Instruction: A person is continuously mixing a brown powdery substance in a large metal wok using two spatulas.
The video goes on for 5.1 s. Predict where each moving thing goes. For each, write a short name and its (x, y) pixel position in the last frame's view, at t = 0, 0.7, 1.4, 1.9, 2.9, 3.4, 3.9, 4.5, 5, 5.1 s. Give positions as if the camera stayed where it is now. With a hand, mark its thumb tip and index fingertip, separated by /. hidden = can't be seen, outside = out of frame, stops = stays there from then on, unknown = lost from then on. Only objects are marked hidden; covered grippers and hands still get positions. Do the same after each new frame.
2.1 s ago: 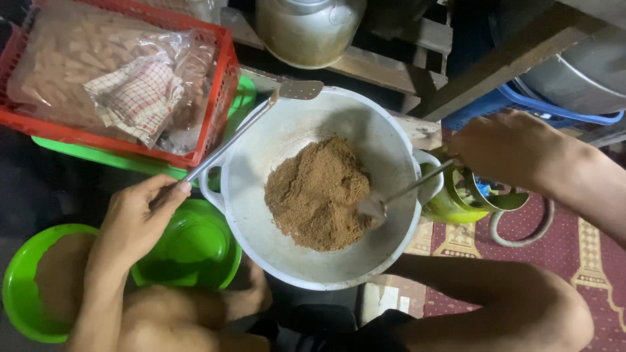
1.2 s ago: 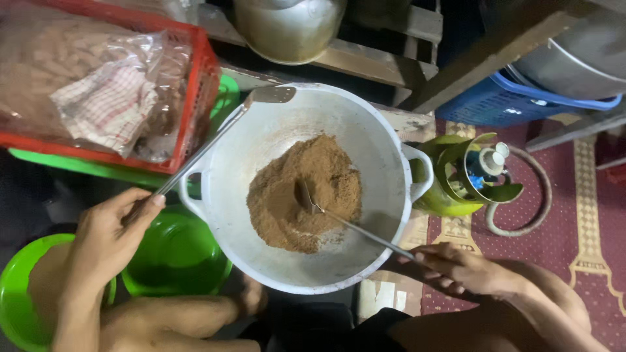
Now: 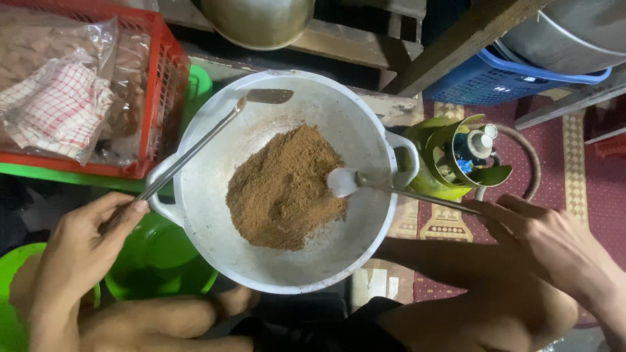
perforated metal spatula: (209, 137) (209, 149) (206, 146) (203, 145) (163, 188) (198, 203) (211, 225) (214, 224) (230, 218) (234, 216)
solid metal spatula: (403, 194) (405, 152) (387, 186) (361, 192) (369, 182) (363, 182) (342, 192) (347, 195) (359, 197) (359, 197)
left hand: (142, 206)/(144, 212) (142, 216)/(140, 220) (133, 217)/(137, 222) (138, 217)/(122, 240) (117, 169)/(90, 167) (155, 194)/(128, 214) (171, 235)/(152, 264) (176, 234)/(157, 262) (198, 232)/(179, 264) (203, 232)/(179, 265)
right hand: (495, 234)/(474, 209) (491, 188)/(455, 157) (444, 190)/(467, 203) (427, 219)/(391, 196) (458, 265)/(427, 214) (454, 269)/(428, 218) (431, 255)/(394, 222) (427, 255)/(399, 225) (400, 237)/(393, 210) (398, 239)/(392, 210)

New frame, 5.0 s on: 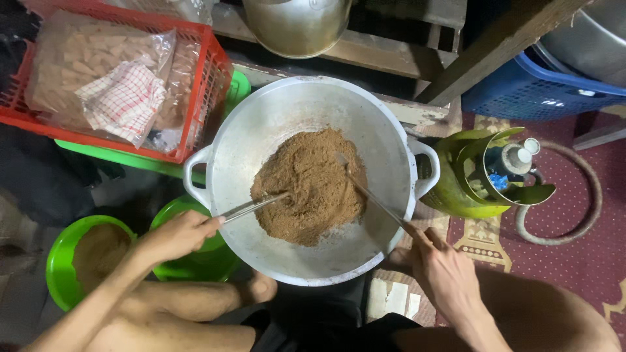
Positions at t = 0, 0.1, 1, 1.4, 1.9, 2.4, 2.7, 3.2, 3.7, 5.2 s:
perforated metal spatula: (252, 207) (255, 206) (209, 171) (244, 174) (227, 162) (221, 192) (221, 190) (204, 213) (245, 207) (246, 190)
solid metal spatula: (376, 200) (375, 200) (398, 200) (385, 197) (375, 199) (376, 201) (377, 162) (411, 167) (385, 186) (385, 197)
left hand: (223, 216)/(204, 243) (227, 217)/(204, 243) (174, 174)/(147, 176) (215, 176)/(182, 192) (169, 198)/(157, 220) (161, 226)/(141, 249) (171, 237)/(144, 240) (151, 251)/(129, 265) (216, 210)/(208, 214) (215, 194)/(186, 207)
right hand: (414, 245)/(409, 217) (411, 246)/(408, 217) (464, 212)/(474, 222) (461, 222)/(466, 228) (455, 259)/(431, 228) (458, 246)/(429, 218) (458, 202)/(420, 177) (498, 194)/(467, 173) (458, 207)/(452, 216) (429, 215)/(429, 213)

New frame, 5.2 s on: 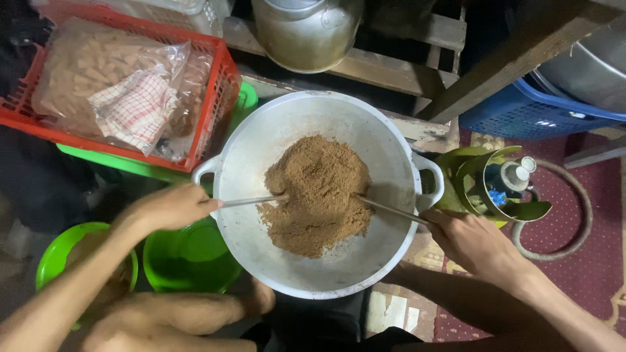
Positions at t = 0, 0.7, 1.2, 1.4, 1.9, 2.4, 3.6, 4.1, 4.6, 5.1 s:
perforated metal spatula: (252, 200) (246, 203) (235, 242) (249, 241) (266, 225) (236, 188) (241, 202) (239, 203) (221, 217) (248, 215)
solid metal spatula: (389, 209) (385, 155) (399, 170) (406, 206) (391, 207) (404, 188) (394, 206) (370, 194) (409, 180) (385, 197)
left hand: (222, 204)/(193, 216) (188, 247)/(168, 249) (189, 263)/(153, 283) (214, 253)/(187, 266) (239, 235)/(225, 254) (189, 223)/(169, 229) (200, 216)/(176, 237) (182, 248)/(164, 249) (176, 233)/(145, 242) (220, 217)/(208, 220)
right hand: (433, 228)/(432, 226) (456, 187)/(450, 174) (510, 210)/(507, 211) (466, 226)/(464, 222) (436, 226)/(425, 207) (496, 217)/(450, 191) (478, 236)/(454, 217) (450, 218)/(417, 204) (479, 208)/(465, 184) (432, 221)/(421, 203)

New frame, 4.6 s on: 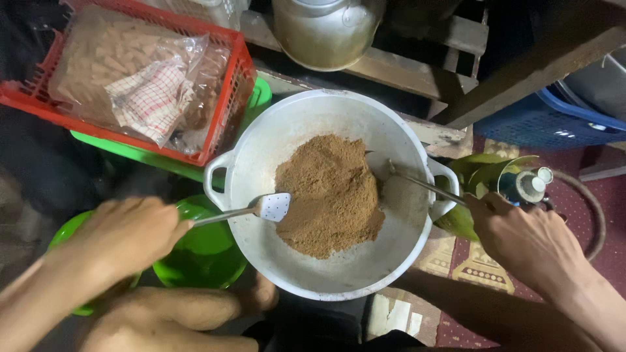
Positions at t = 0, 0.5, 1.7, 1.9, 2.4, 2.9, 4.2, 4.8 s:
perforated metal spatula: (235, 212) (261, 212) (246, 176) (260, 184) (260, 202) (230, 234) (274, 205) (248, 169)
solid metal spatula: (425, 186) (399, 201) (422, 216) (412, 210) (400, 206) (406, 151) (403, 186) (427, 203)
left hand: (190, 227)/(159, 233) (233, 212)/(221, 215) (209, 189)/(182, 193) (231, 185)/(202, 197) (212, 230)/(195, 240) (180, 263)/(147, 283) (219, 243)/(201, 245) (212, 172)/(186, 173)
right hand: (498, 219)/(484, 194) (446, 229)/(436, 210) (476, 238)/(480, 237) (462, 230)/(451, 214) (514, 244)/(459, 222) (494, 183)/(506, 184) (513, 219)/(479, 213) (489, 217)/(489, 215)

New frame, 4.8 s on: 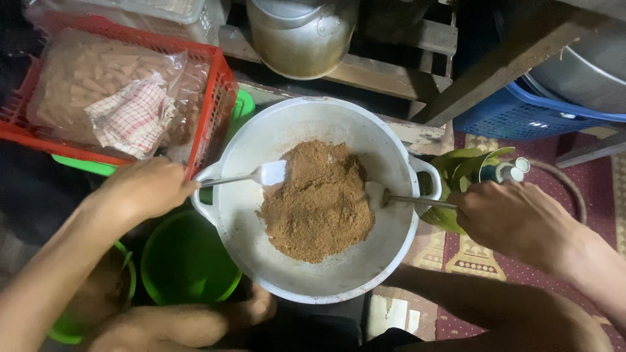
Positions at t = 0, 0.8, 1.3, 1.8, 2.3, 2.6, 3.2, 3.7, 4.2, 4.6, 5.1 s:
perforated metal spatula: (235, 179) (247, 197) (228, 222) (249, 239) (269, 229) (262, 221) (227, 202) (238, 212) (250, 205) (238, 213) (235, 227)
solid metal spatula: (411, 199) (403, 194) (395, 161) (373, 177) (387, 185) (404, 188) (419, 191) (395, 195) (405, 193) (400, 186) (412, 223)
left hand: (198, 184)/(172, 187) (207, 227)/(192, 238) (171, 253)/(145, 278) (212, 245)/(173, 264) (237, 246)/(213, 269) (222, 258)/(200, 267) (180, 218)/(149, 230) (203, 215)/(172, 231) (204, 227)/(194, 237) (184, 246)/(157, 260) (197, 229)/(168, 228)
right hand: (469, 207)/(470, 206) (460, 224)/(454, 214) (477, 191)/(457, 173) (418, 189)/(400, 179) (428, 200)/(418, 207) (455, 217)/(442, 205) (499, 215)/(499, 215) (435, 203)/(420, 195) (458, 215)/(440, 199) (495, 214)/(453, 191) (456, 226)/(455, 238)

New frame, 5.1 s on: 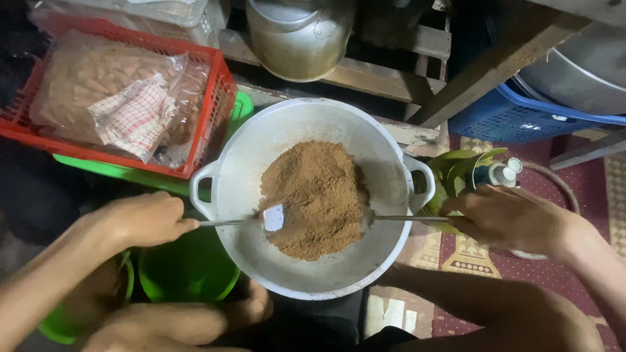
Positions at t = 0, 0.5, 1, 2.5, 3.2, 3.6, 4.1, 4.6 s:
perforated metal spatula: (233, 223) (259, 224) (264, 218) (257, 210) (257, 212) (225, 176) (253, 171) (248, 225)
solid metal spatula: (406, 218) (391, 215) (383, 186) (405, 171) (380, 169) (405, 204) (370, 232) (378, 207)
left hand: (196, 224)/(167, 223) (228, 230)/(207, 243) (219, 256)/(202, 251) (239, 206)/(223, 217) (216, 239)/(204, 241) (179, 206)/(164, 209) (209, 176)/(202, 186) (218, 234)/(195, 249)
right hand: (448, 220)/(447, 232) (435, 231)/(435, 229) (483, 214)/(435, 193) (465, 181)/(460, 174) (477, 190)/(445, 178) (470, 210)/(474, 216) (407, 250)/(402, 247) (452, 242)/(416, 212)

